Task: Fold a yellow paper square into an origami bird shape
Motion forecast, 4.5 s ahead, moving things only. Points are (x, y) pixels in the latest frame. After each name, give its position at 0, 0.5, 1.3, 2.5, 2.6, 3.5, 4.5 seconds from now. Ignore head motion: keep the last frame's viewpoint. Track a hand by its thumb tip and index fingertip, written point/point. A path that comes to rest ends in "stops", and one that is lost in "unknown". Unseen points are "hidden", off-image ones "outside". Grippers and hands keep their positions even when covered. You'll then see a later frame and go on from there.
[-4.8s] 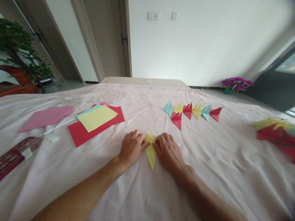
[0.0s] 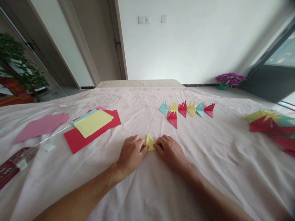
yellow folded origami paper: (150, 144) (150, 143) (150, 145) (152, 153) stops
left hand: (146, 146)/(145, 148) (147, 144)/(151, 140) (149, 149)/(152, 136) (154, 165)/(152, 138) (153, 166)/(151, 138) (148, 146)/(148, 146) (150, 142)/(150, 142)
right hand: (156, 144)/(158, 147) (155, 144)/(155, 144) (162, 153)/(153, 148) (158, 158)/(154, 146) (158, 158)/(154, 145) (157, 145)/(154, 142) (155, 144)/(154, 144)

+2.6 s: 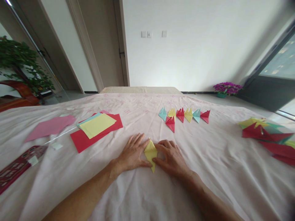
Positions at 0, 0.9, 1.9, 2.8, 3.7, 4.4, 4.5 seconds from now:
left hand: (152, 165)/(150, 140) (147, 147)/(147, 147) (150, 143)/(150, 143) (149, 144)/(149, 145) (149, 143)/(148, 144) (147, 142)/(147, 143) (147, 141)/(146, 142)
right hand: (156, 158)/(153, 146) (155, 147)/(153, 144) (154, 145)/(153, 145) (153, 145)/(154, 146) stops

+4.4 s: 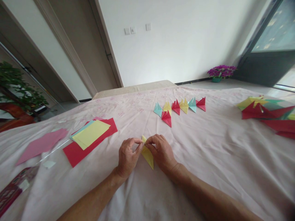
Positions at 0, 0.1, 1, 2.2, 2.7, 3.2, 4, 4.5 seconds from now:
left hand: (142, 143)/(141, 144) (142, 142)/(141, 144) (145, 142)/(143, 145) (146, 149)/(143, 145) (148, 163)/(146, 141) (143, 154)/(141, 140) (147, 167)/(145, 136) (143, 168)/(144, 134)
right hand: (147, 144)/(147, 145) (147, 144)/(148, 145) (146, 145)/(146, 147) (149, 146)/(147, 143) (148, 154)/(145, 146) (149, 152)/(147, 142) (148, 160)/(144, 145) (146, 167)/(144, 141)

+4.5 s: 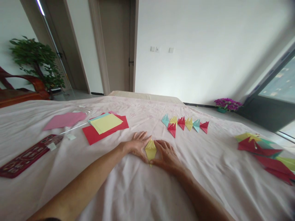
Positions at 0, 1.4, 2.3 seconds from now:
left hand: (146, 163)/(152, 136) (151, 163)/(150, 140) (151, 145)/(149, 148)
right hand: (150, 162)/(152, 141) (155, 155)/(154, 145) (155, 146)/(153, 142)

